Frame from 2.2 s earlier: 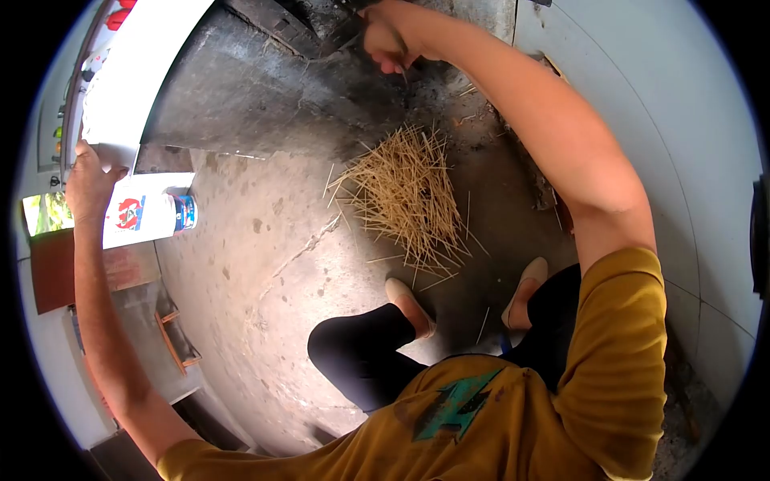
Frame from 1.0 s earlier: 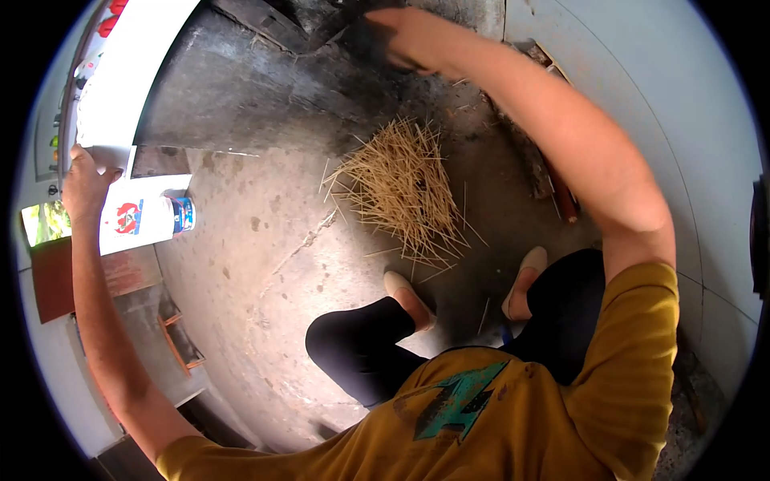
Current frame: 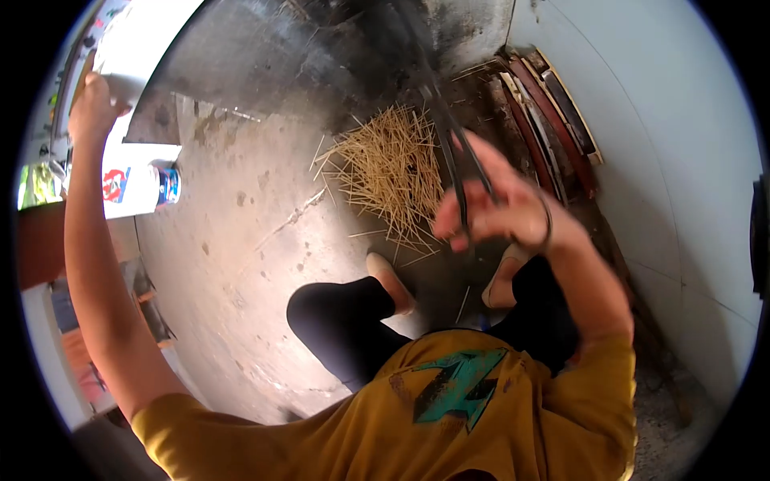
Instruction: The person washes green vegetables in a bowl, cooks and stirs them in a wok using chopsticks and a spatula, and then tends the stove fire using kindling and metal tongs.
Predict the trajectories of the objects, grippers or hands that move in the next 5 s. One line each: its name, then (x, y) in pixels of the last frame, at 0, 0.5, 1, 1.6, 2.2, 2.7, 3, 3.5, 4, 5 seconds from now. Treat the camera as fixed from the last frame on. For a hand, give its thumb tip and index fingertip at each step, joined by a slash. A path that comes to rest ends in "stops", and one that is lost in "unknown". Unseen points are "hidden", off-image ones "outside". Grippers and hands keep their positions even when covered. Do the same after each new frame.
long black metal fire tongs: (431, 90) (435, 237) (453, 235) (438, 208) (443, 226) (460, 253) (444, 230) (450, 234) (469, 259) (520, 117)
bunch of thin kindling sticks: hidden hidden hidden hidden (435, 180) (437, 191) (424, 189) (430, 188) (413, 156) outside
right hand: (473, 218)/(450, 145) (469, 308)/(448, 266) (464, 309)/(452, 267) (455, 229)/(447, 222) (447, 248)/(447, 250) (471, 282)/(464, 277) (456, 262)/(451, 254) (463, 266)/(457, 261) (490, 327)/(486, 290) (541, 232)/(546, 174)

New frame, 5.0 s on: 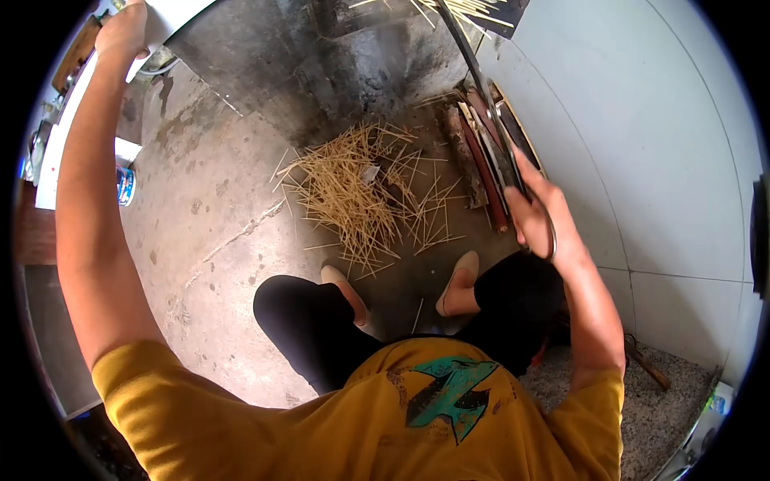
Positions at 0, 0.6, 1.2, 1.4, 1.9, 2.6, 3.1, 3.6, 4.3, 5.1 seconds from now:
long black metal fire tongs: (493, 111) (417, 44) (394, 29) (398, 27) (427, 43) (442, 65) (419, 238) (406, 220) (411, 208) (398, 201)
left hand: (129, 39)/(132, 12) (147, 39)/(133, 19) (138, 34)/(124, 24) (141, 35)/(125, 22) (144, 33)/(131, 20) (133, 7)/(128, 18) (151, 33)/(134, 23) (131, 13)/(125, 15) (128, 27)/(122, 18) (130, 7)/(128, 27)
right hand: (510, 195)/(511, 153) (399, 33)/(396, 41) (395, 11)/outside (403, 10)/outside (433, 34)/(410, 38) (497, 159)/(465, 101) (443, 302)/(430, 265) (432, 253)/(413, 236) (424, 247)/(416, 229) (418, 232)/(401, 215)

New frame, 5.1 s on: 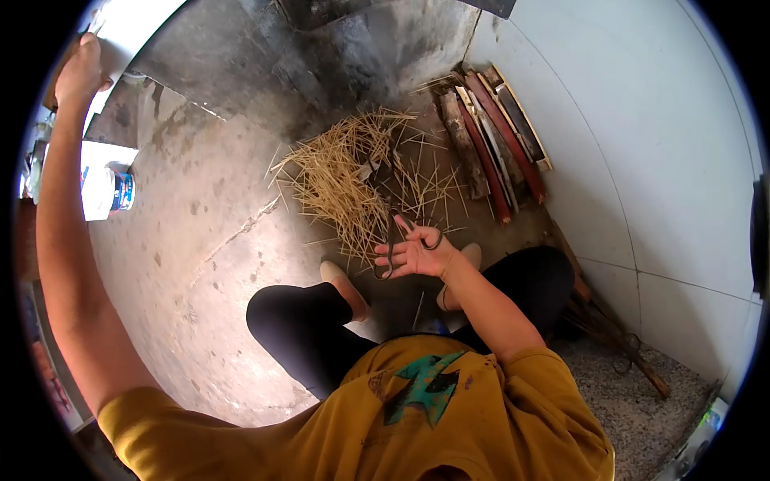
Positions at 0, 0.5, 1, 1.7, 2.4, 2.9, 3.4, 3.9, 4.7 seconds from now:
long black metal fire tongs: (389, 202) (421, 194) (418, 202) (449, 246) (454, 60) (363, 38) (433, 234) (410, 264) (395, 255)
small bunch of thin kindling sticks: hidden (399, 147) (396, 151) (389, 131) hidden hidden hidden hidden hidden
right hand: (410, 236)/(393, 216) (440, 221)/(427, 213) (428, 228)/(426, 229) (473, 321)/(468, 274) (485, 134)/(473, 96) (389, 45)/(365, 35) (466, 311)/(445, 261) (458, 316)/(434, 289) (417, 275)/(408, 269)

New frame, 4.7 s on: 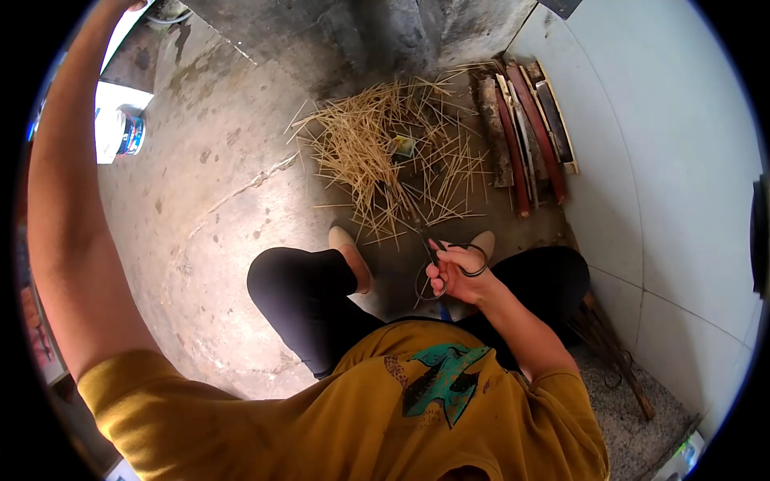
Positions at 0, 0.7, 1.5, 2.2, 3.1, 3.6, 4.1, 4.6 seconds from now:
long black metal fire tongs: (421, 228) (440, 255) (451, 265) (546, 131) (498, 123) (443, 2) outside outside
thick bunch of thin kindling sticks: (387, 178) (395, 178) (407, 132) outside outside outside hidden hidden
right hand: (441, 252)/(431, 245) (465, 312)/(449, 282) (467, 345)/(466, 299) (545, 253)/(554, 186) (483, 243)/(497, 181) (439, 71)/(443, 34) outside outside

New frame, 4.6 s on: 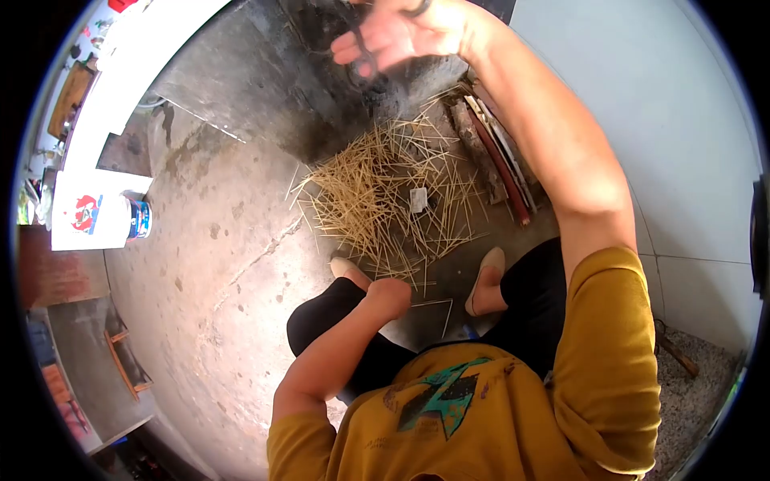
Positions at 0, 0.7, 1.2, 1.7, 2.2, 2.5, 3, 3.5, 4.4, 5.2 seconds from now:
long black metal fire tongs: (356, 30) (403, 33) (376, 21) (398, 33) (386, 34) (409, 60) (374, 13) (424, 62) (472, 103) (564, 193)
right hand: (372, 8)/(376, 22) (423, 52)/(426, 66) (367, 18)/(371, 26) (435, 54)/(398, 36) (455, 84)/(415, 56) (480, 137)/(431, 94) (383, 27)/(394, 35) (486, 185)/(450, 101) (513, 208)/(486, 137) (587, 296)/(574, 227)

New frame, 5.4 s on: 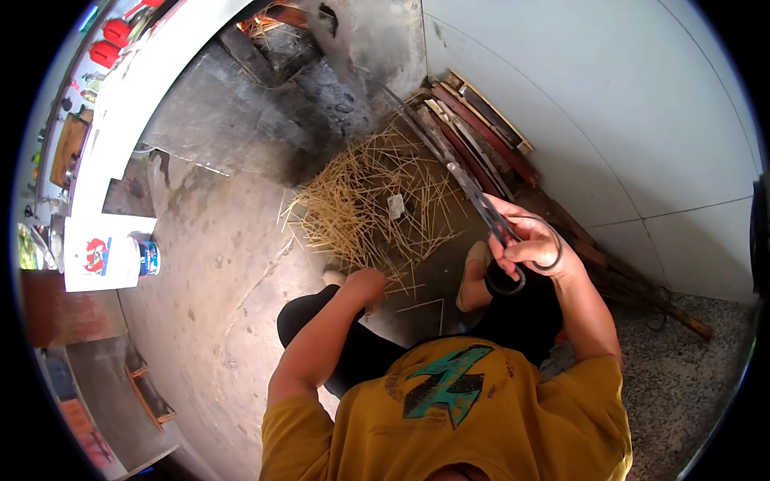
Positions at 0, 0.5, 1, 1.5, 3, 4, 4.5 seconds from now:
long black metal fire tongs: (455, 168) (378, 140) (338, 113) (370, 149) (386, 185) (356, 105) (388, 152)
left hand: (376, 294)/(373, 292) (399, 315)/(400, 314) (412, 319)/(410, 319) (410, 323)/(409, 322) (408, 327)/(407, 328) (412, 322)/(408, 322) (412, 322)/(411, 323)
right hand: (515, 258)/(482, 197) (403, 179)/(386, 150) (336, 120)/(333, 109) (388, 179)/(380, 155) (414, 233)/(400, 204) (343, 98)/(338, 99) (409, 181)/(398, 163)

